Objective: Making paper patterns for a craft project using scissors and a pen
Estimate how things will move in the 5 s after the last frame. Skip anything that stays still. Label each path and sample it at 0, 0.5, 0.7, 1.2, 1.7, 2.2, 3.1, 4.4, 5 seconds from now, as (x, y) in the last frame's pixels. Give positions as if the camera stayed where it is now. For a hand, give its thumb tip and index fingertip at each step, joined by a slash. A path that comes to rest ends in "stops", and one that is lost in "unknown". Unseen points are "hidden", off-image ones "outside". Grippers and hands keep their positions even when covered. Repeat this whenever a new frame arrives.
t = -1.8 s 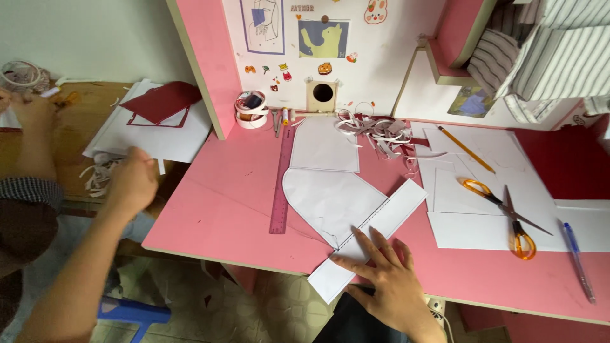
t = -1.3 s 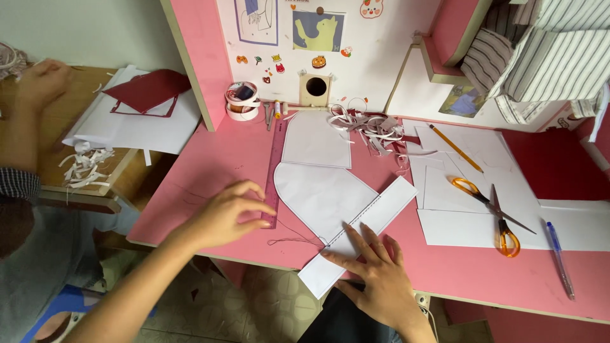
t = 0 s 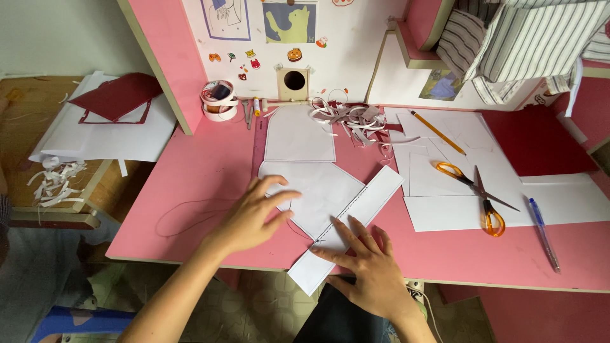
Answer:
orange-handled scissors: (481, 192) (481, 192) (481, 192) (481, 192) (481, 192) (481, 192) (481, 192) (481, 192) (487, 204)
curved white paper pattern with stitched strip: (328, 208) (330, 208) (330, 208) (329, 207) (331, 206) (329, 207) (331, 209) (344, 212) (336, 210)
dark sewing thread: (195, 214) (227, 210) (225, 210) (232, 204) (233, 205) (218, 212) (235, 212) (232, 211) (230, 214)
left hand: (290, 213)/(300, 196) (315, 213)/(308, 222) (330, 206)/(293, 211) (329, 172)/(318, 184) (320, 165)/(312, 179) (252, 264)/(251, 270) (253, 209)/(241, 207) (319, 233)/(319, 234) (319, 234)/(320, 233)
right hand: (328, 279)/(313, 249) (329, 280)/(313, 250) (327, 280)/(313, 251) (328, 282)/(313, 251) (325, 287)/(315, 249) (316, 284)/(325, 230) (317, 285)/(328, 236) (338, 299)/(333, 241) (509, 226)/(508, 218)

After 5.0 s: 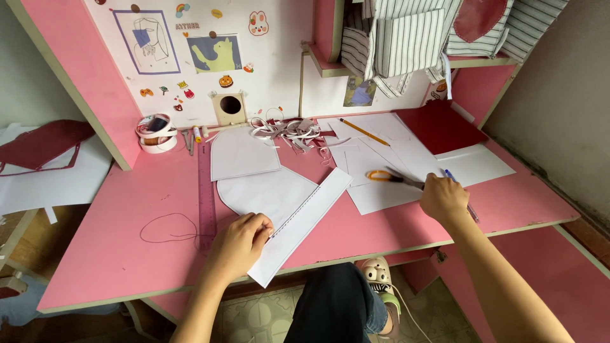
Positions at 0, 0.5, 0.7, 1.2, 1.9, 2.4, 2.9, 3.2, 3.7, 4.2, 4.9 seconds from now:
orange-handled scissors: (412, 181) (406, 197) (399, 197) (374, 211) (310, 223) (306, 224) stops
right hand: (432, 195)/(431, 190) (393, 211)/(408, 188) (420, 220)/(411, 192) (380, 221)/(380, 202) (324, 228)/(312, 221) (320, 230)/(311, 224) (319, 229)/(314, 225) (319, 231)/(312, 226) (321, 231)/(314, 226) (317, 233)/(311, 225) (316, 231)/(309, 223)

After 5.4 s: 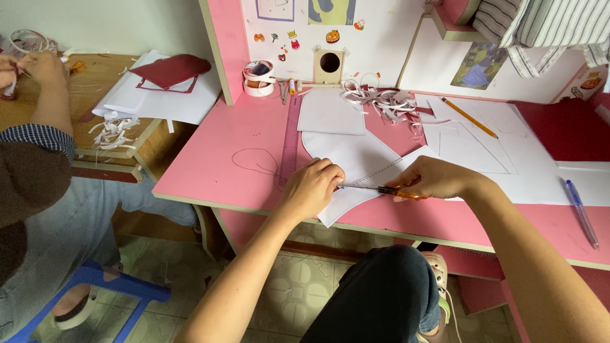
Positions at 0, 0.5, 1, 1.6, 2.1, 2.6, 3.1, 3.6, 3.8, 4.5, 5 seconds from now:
orange-handled scissors: (384, 190) (385, 192) (384, 193) (383, 193) (381, 193) (414, 160) (399, 171) (393, 159) (390, 156) (388, 159) (474, 140)
curved white paper pattern with stitched strip: (355, 168) (354, 168) (355, 168) (355, 169) (355, 170) (355, 168) (358, 163) (360, 159) (361, 155) (362, 146) (367, 140)
dark sewing thread: (259, 163) (259, 164) (258, 164) (258, 165) (256, 164) (257, 159) (236, 141) (249, 145) stops
left hand: (337, 181)/(338, 183) (337, 181)/(337, 183) (336, 180)/(337, 182) (335, 179)/(337, 180) (335, 179)/(334, 179) (330, 168)/(332, 169) (297, 146)/(299, 140) (332, 197)/(329, 149) (332, 198)/(327, 144) (334, 199)/(324, 144) (335, 198)/(327, 153)
right hand: (396, 200)/(389, 194) (396, 199)/(389, 192) (395, 202)/(390, 192) (395, 202)/(390, 192) (400, 198)/(390, 191) (427, 180)/(413, 170) (405, 204)/(393, 185) (400, 201)/(385, 185) (400, 200)/(383, 185) (402, 198)/(385, 186) (477, 167)/(475, 157)

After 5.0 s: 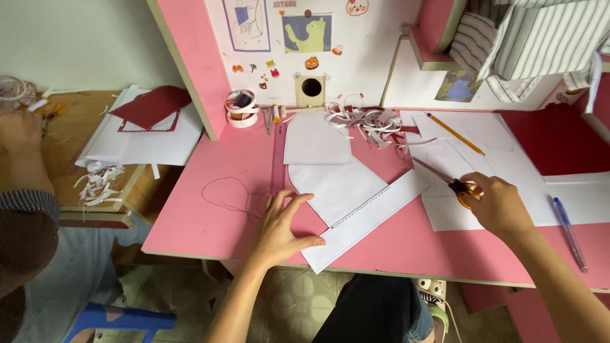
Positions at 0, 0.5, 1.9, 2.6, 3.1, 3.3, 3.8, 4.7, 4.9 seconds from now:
orange-handled scissors: (455, 184) (469, 177) (498, 161) stops
curved white paper pattern with stitched strip: (346, 201) (355, 190) stops
dark sewing thread: (234, 195) (229, 194) (267, 202) (356, 190) (343, 192) (345, 194) (340, 196) (282, 202) (352, 210)
left hand: (324, 244)/(312, 197) (277, 199)/(275, 184) (374, 217)/(388, 193) (324, 208)/(325, 191) (296, 208)/(302, 196) (299, 207)/(300, 205) (303, 209)/(311, 176) (385, 211)/(385, 209) (307, 189)/(312, 182)
right hand: (463, 195)/(460, 184) (450, 182)/(446, 176) (371, 206)/(367, 205) (442, 163)/(440, 160) (464, 166)/(465, 163) (470, 168)/(475, 164) (447, 168)/(448, 170) (427, 180)/(425, 179) (453, 177)/(452, 179)

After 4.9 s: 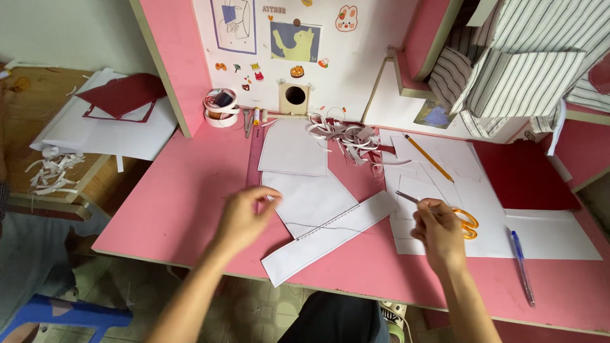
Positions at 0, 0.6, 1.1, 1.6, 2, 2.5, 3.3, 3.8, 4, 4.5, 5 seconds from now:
dark sewing thread: (319, 227) (321, 226) (350, 221) (339, 220) (422, 235) stops
left hand: (276, 202)/(281, 196) (219, 197)/(220, 196) (277, 189)/(276, 191) (336, 189)/(336, 183) (337, 192)/(332, 189) (348, 197)/(354, 186) (343, 195)/(346, 193) stops
right hand: (421, 204)/(420, 205) (435, 210)/(438, 208) (366, 179)/(361, 166) (351, 194)/(346, 197) (341, 196)/(337, 189) (346, 195)/(342, 195) (348, 197)/(343, 196) (341, 201)/(345, 189) (349, 195)/(348, 192) (351, 193)/(347, 196) (346, 197)/(343, 195)

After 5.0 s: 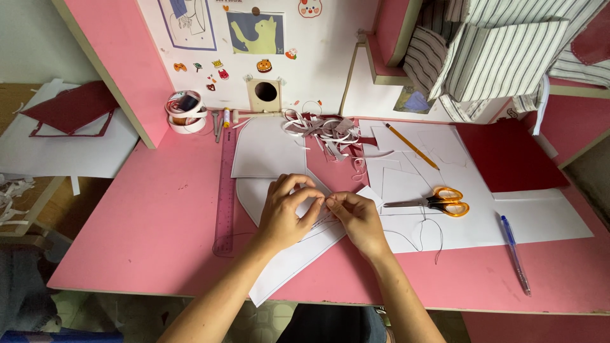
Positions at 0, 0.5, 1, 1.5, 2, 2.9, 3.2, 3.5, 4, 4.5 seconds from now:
left hand: (320, 200)/(321, 199) (317, 193)/(319, 188) (324, 202)/(325, 195) (318, 193)/(320, 191) (314, 190)/(324, 181) (332, 212)/(333, 210) (330, 212)/(333, 210) (324, 196)/(329, 190) (323, 196)/(325, 198) (326, 198)/(330, 191)
right hand: (326, 201)/(322, 200) (327, 204)/(321, 201) (328, 201)/(320, 201) (325, 206)/(318, 196) (329, 202)/(325, 199) (330, 196)/(329, 193) (334, 194)/(332, 190) (326, 199)/(324, 196) (323, 204)/(317, 197) (328, 204)/(320, 198)

